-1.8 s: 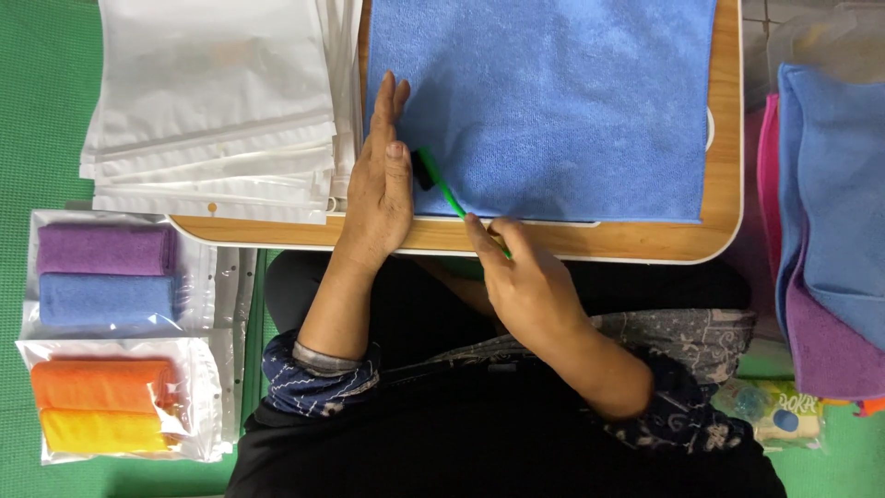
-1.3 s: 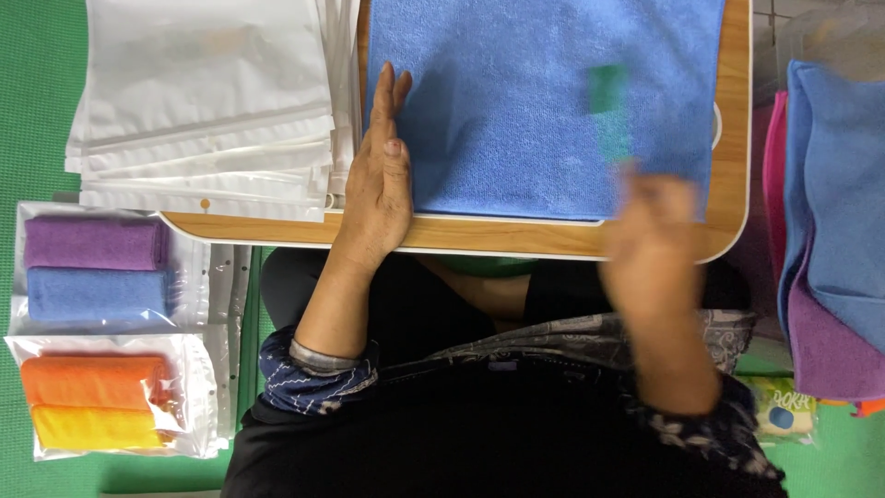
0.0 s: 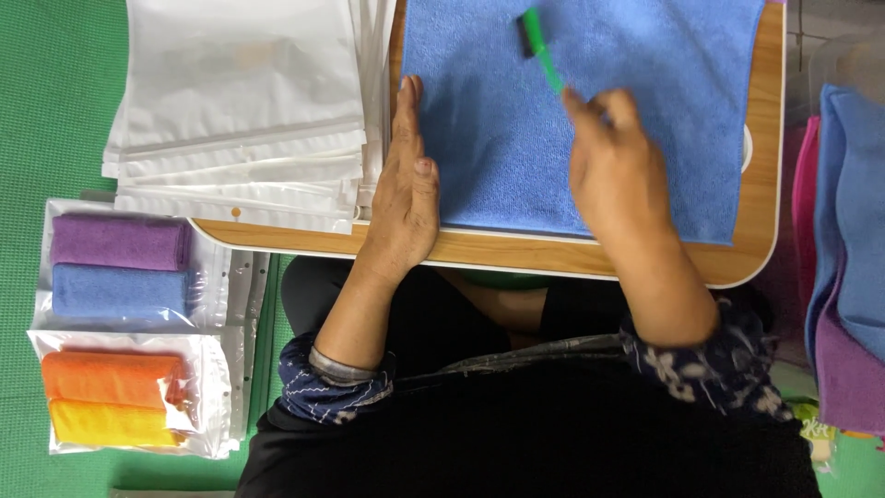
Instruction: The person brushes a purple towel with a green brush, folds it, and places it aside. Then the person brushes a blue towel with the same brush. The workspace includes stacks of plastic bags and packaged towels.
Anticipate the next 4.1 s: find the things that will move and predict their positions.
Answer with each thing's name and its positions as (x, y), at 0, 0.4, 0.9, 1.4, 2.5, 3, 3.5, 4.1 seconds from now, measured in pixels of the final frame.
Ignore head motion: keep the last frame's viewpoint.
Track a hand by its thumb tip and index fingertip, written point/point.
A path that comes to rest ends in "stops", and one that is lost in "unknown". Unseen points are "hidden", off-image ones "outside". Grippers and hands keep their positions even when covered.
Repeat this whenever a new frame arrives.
green brush with black bristles: (550, 72) (746, 143) (609, 182) (548, 229) (642, 232) (565, 163) (717, 132) (767, 120)
left hand: (421, 161)/(403, 81) (435, 163)/(417, 82) (448, 160)/(427, 83) (457, 157)/(435, 82) (513, 216)/(484, 143) (500, 124)/(477, 52) (488, 131)/(458, 55) (490, 135)/(454, 59)
right hand: (583, 141)/(559, 95) (746, 204)/(744, 158) (633, 252)/(625, 201) (601, 293)/(582, 260) (674, 267)/(671, 238) (605, 225)/(587, 184) (715, 212)/(713, 164) (751, 190)/(754, 148)

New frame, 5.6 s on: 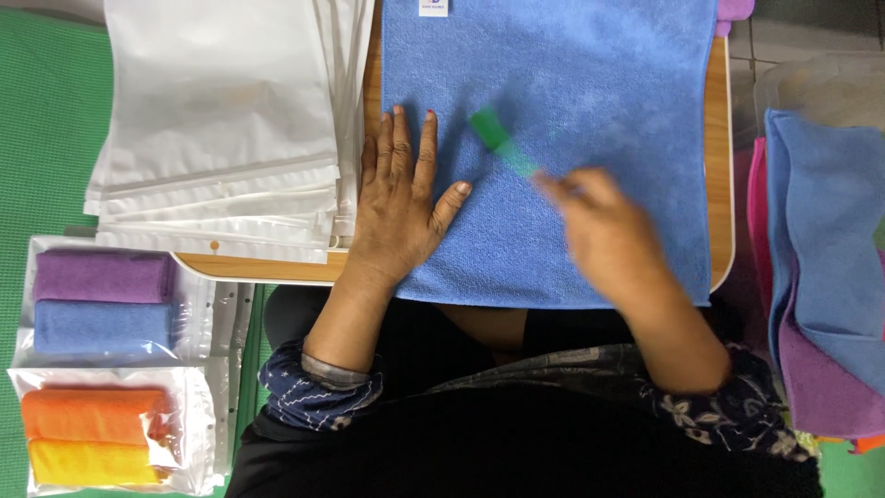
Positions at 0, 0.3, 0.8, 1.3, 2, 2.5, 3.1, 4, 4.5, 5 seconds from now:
green brush with black bristles: (517, 158) (576, 60) (521, 42) (519, 19) (633, 133) (728, 163) (690, 162) (495, 254) (600, 200) (702, 180)
right hand: (582, 210)/(547, 173) (609, 116)/(579, 76) (567, 96)/(533, 58) (559, 79)/(526, 43) (660, 209)/(645, 159) (727, 223)/(723, 177) (697, 230)/(689, 179) (551, 309)/(521, 270) (628, 278)/(612, 234) (706, 246)/(698, 201)

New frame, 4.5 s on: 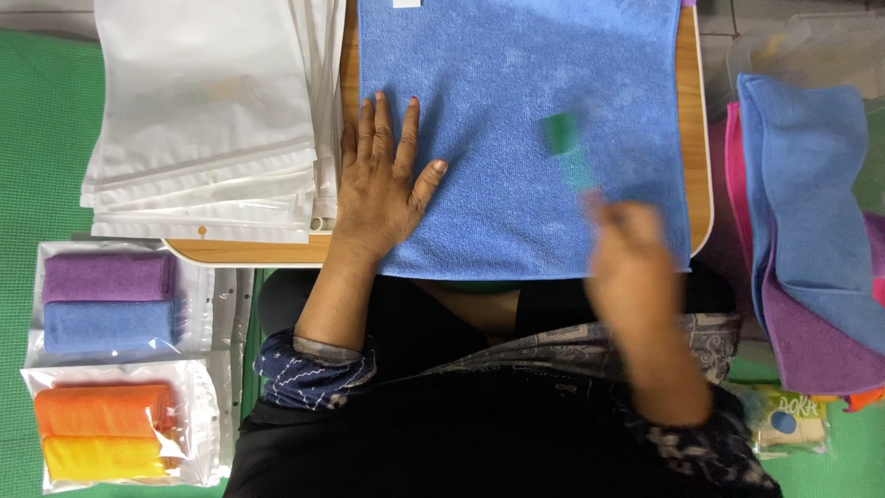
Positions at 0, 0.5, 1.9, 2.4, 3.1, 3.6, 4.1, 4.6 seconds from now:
green brush with black bristles: (577, 169) (676, 143) (670, 115) (570, 184) (650, 126) (691, 116) (588, 97) (479, 108)
blue microfiber towel: (520, 116) (520, 116) (520, 116) (522, 156) stops
left hand: (446, 163)/(414, 100) (446, 169)/(414, 103) (451, 170)/(417, 109) (454, 234)/(425, 164) (463, 153)/(430, 88) stops
right hand: (610, 244)/(590, 201) (685, 208)/(673, 163) (685, 186)/(672, 148) (611, 240)/(587, 203) (663, 200)/(649, 149) (695, 175)/(690, 130) (619, 164)/(595, 111) (537, 164)/(508, 120)

